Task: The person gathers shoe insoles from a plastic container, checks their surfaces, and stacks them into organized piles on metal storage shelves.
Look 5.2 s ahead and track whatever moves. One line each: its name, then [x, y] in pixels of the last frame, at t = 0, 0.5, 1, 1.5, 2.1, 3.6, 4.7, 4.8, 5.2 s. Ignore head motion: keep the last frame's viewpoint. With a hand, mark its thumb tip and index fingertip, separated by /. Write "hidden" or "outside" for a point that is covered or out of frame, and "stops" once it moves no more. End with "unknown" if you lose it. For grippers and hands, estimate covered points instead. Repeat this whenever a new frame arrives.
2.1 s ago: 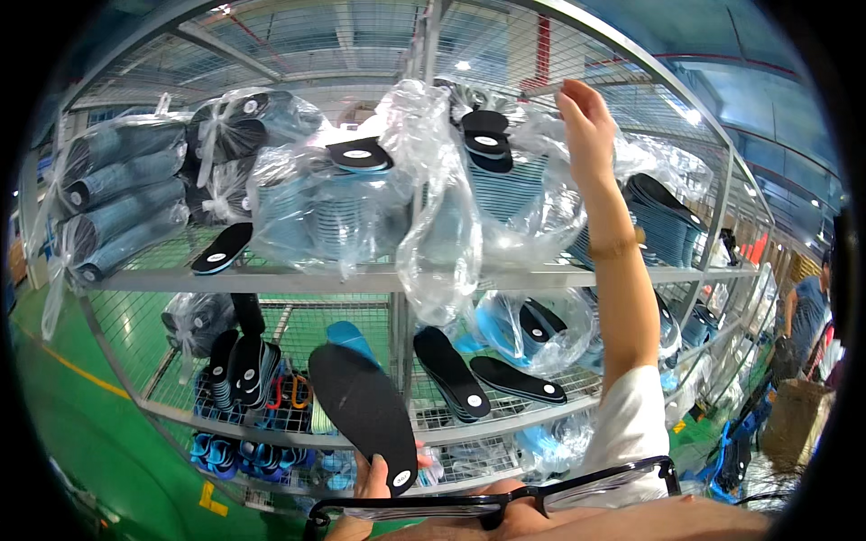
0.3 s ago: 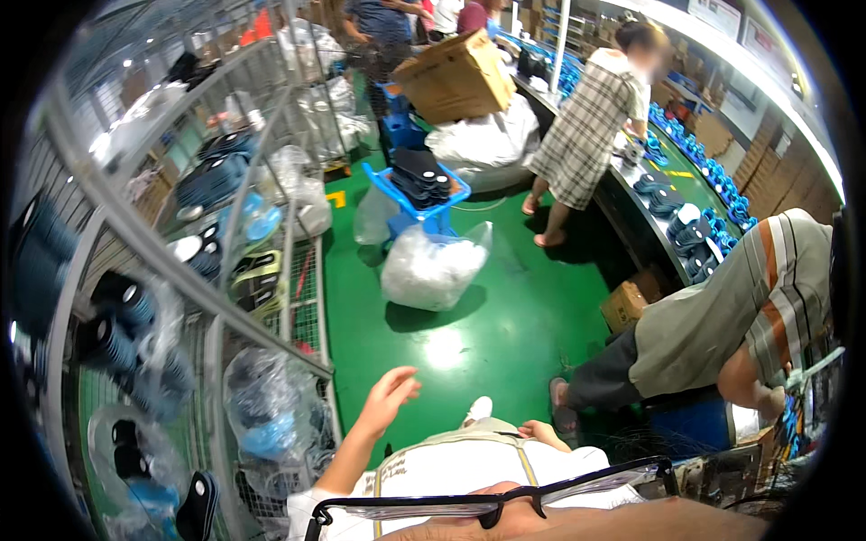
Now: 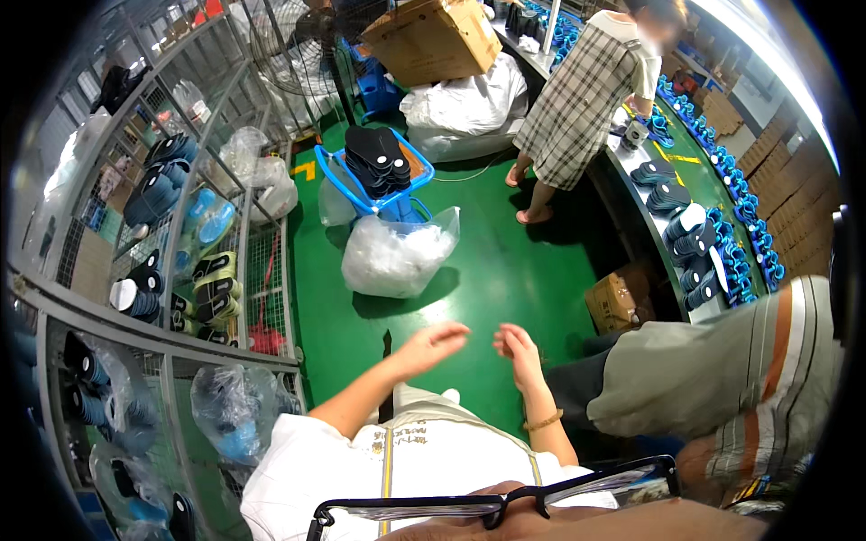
stack of black and blue insoles: [388, 157] [388, 157] [388, 157] [392, 159] [405, 157] [483, 61] [396, 94] [351, 117] [273, 174]
black insole with white sticker: hidden hidden hidden hidden hidden hidden [403, 103] [383, 111] [312, 166]
left hand: [460, 337]/[465, 327] [363, 182]/[365, 185] [394, 163]/[355, 166] [383, 176]/[347, 167] [384, 180]/[360, 162] [469, 85]/[483, 89] [388, 121]/[403, 124] [357, 130]/[369, 136] [282, 189]/[306, 187]
right hand: [510, 337]/[505, 329] [419, 128]/[406, 99] [408, 157]/[413, 162] [390, 173]/[396, 174] [408, 167]/[417, 171] [485, 105]/[508, 86] [420, 103]/[420, 89] [399, 106]/[394, 100] [327, 150]/[321, 143]

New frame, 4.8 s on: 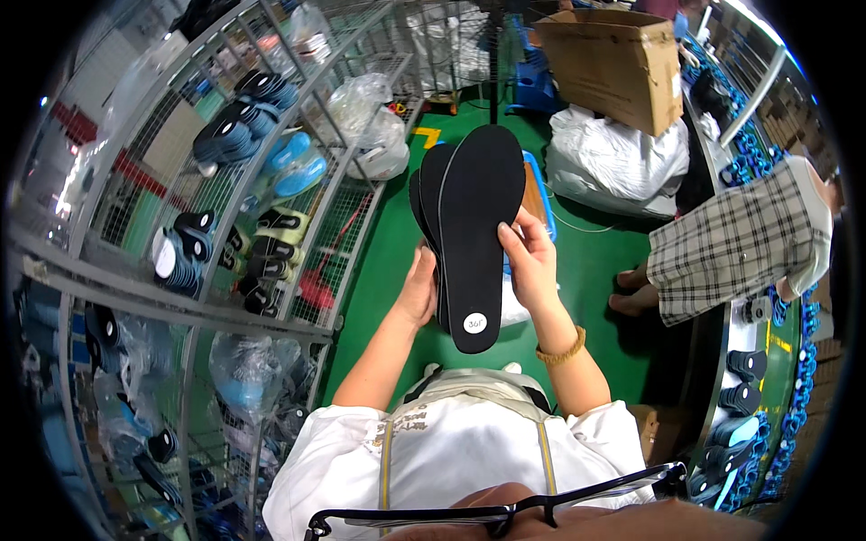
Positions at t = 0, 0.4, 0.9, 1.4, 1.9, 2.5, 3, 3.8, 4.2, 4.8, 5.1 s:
stack of black and blue insoles: [433, 223] [325, 246] [282, 358] [257, 452] [227, 471] [175, 452] [188, 362] [195, 359] [186, 373] [173, 418] [173, 440]
black insole with white sticker: [478, 233] [367, 260] [285, 264] [226, 319] [115, 370] [92, 338] stops
black insole with white sticker: hidden hidden hidden hidden hidden hidden [239, 347] [267, 340] [254, 355] [205, 402] [174, 400]
left hand: [431, 251]/[456, 233] [327, 270]/[364, 258] [276, 376]/[294, 354] [264, 474]/[264, 449] [249, 498]/[249, 479] [193, 479]/[185, 443] [244, 397]/[194, 373] [273, 416]/[197, 386] [254, 422]/[186, 392] [200, 444]/[197, 406] [202, 452]/[188, 432]
right hand: [501, 234]/[503, 214] [387, 257]/[387, 237] [308, 258]/[305, 246] [239, 310]/[232, 297] [104, 353]/[104, 344] [103, 341]/[95, 334] [230, 424]/[229, 338] [236, 412]/[234, 325] [230, 421]/[234, 336] [213, 432]/[197, 403] [177, 416]/[167, 393]

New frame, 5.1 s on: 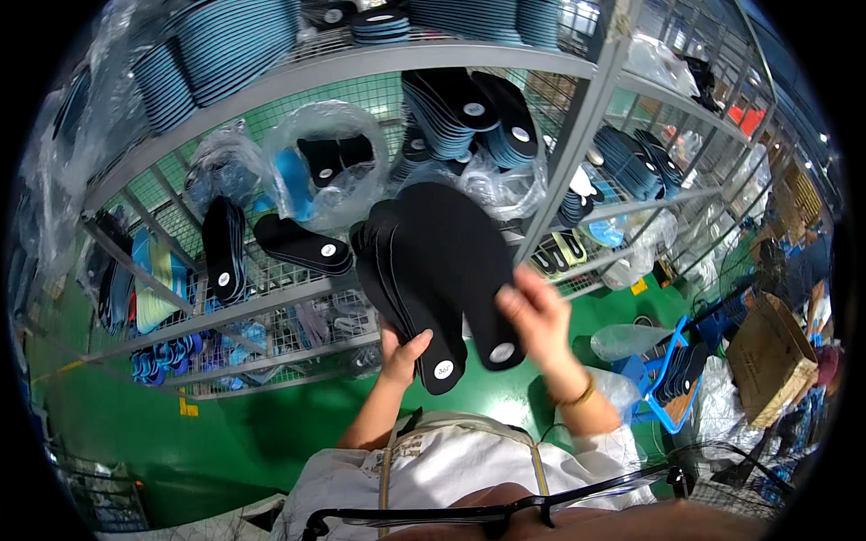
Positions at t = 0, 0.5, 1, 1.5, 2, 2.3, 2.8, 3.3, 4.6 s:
stack of black and blue insoles: [399, 284] [400, 277] [419, 256] [489, 251] [510, 284] [537, 301] [582, 329] [649, 326] [612, 295]
black insole with white sticker: [467, 264] [524, 114] [504, 113] stops
black insole with white sticker: hidden [421, 298] [468, 285] [528, 285] [584, 316] [631, 298] [660, 318] hidden hidden
left hand: [427, 337]/[408, 294] [408, 356]/[388, 292] [456, 349]/[397, 276] [500, 314]/[488, 273] [488, 355]/[490, 296] unknown
right hand: [503, 295]/[515, 265] [526, 92]/[531, 92] [494, 293]/[516, 207] [539, 324]/[569, 280] [584, 353]/[592, 323] [633, 334]/[644, 314] [594, 377]/[616, 362] [632, 381]/[663, 369] [633, 372]/[676, 342]

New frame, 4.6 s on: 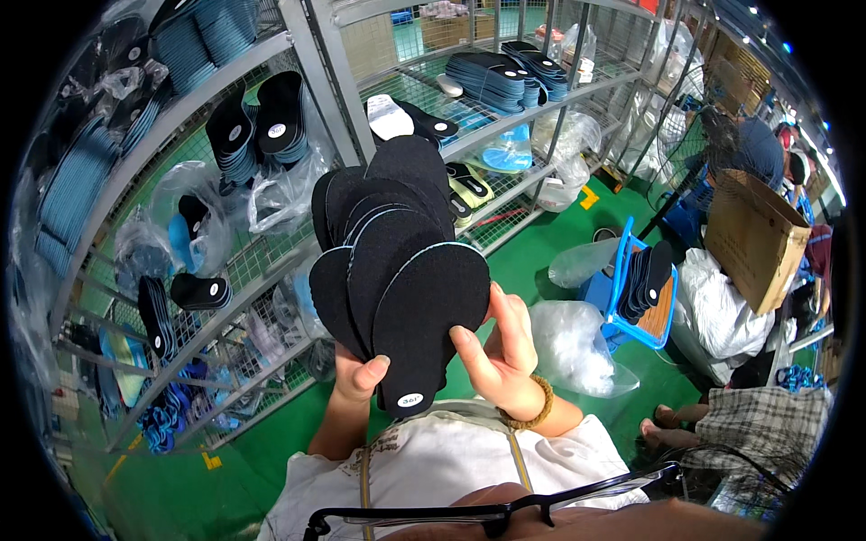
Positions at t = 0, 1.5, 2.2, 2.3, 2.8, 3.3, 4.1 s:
stack of black and blue insoles: [386, 250] [183, 507] [109, 463] [107, 462] [102, 415] [143, 370] [154, 370]
black insole with white sticker: [424, 318] [138, 480] [42, 381] stops
left hand: [383, 363]/[380, 288] [190, 520]/[185, 504] [124, 473]/[120, 472] [122, 464]/[116, 471] [140, 443]/[107, 437] [181, 427]/[136, 388] [195, 427]/[148, 387]
right hand: [453, 332]/[490, 283] [123, 481]/[107, 466] unknown

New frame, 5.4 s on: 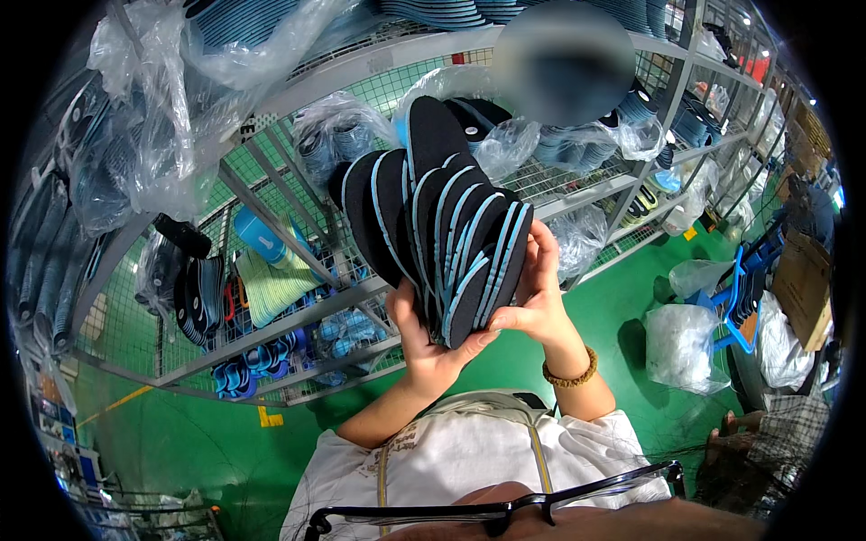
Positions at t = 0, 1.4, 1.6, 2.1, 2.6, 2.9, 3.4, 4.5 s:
stack of black and blue insoles: [436, 237] [452, 231] [428, 216] [402, 273] [389, 284] [368, 316] [314, 346] [278, 384]
black insole with white sticker: [507, 264] [486, 249] [484, 256] outside stops
black insole with blue underside: hidden hidden hidden hidden [412, 212] [422, 250] [388, 268] [383, 279]
left hand: [482, 331]/[406, 276] [446, 222]/[468, 217] [448, 253]/[438, 240] [398, 304]/[397, 280] [362, 341]/[367, 287] [337, 324]/[352, 272] [300, 342]/[318, 307] [263, 385]/[265, 353]

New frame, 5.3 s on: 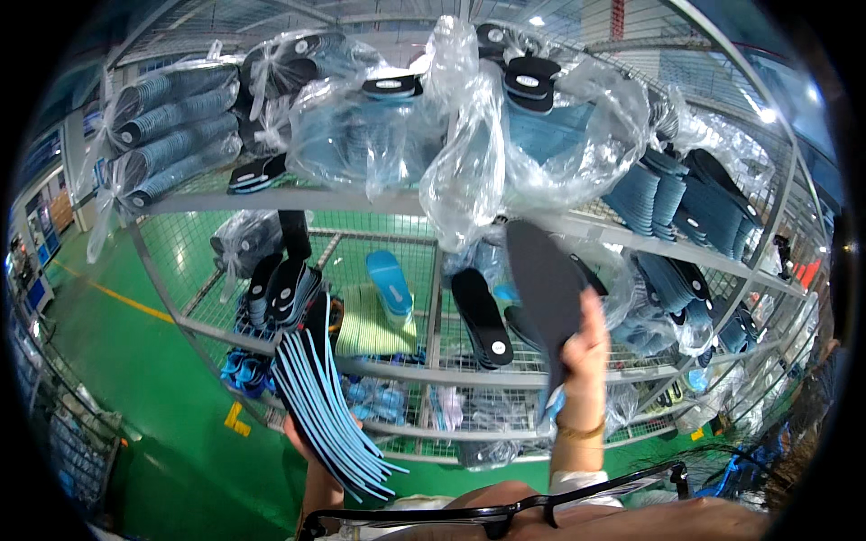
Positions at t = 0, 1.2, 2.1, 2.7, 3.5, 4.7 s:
stack of black and blue insoles: [325, 406] [398, 361] [355, 364] [375, 366] [492, 189] [451, 65]
black insole with blue underside: [548, 300] [519, 98] [524, 41] [511, 65] [691, 71] [716, 104]
clear plastic bag: [467, 162] [467, 162] [544, 145] [477, 164] [456, 46] [509, 123]
left hand: [288, 413]/[327, 391] [389, 393]/[397, 374] [333, 389]/[349, 383] [348, 383]/[366, 373] [437, 192]/[462, 181] outside
right hand: [562, 338]/[577, 289] [600, 208]/[592, 189] [543, 55]/[529, 36] [523, 81]/[521, 59] [716, 57]/[710, 57] [733, 129]/[721, 109]

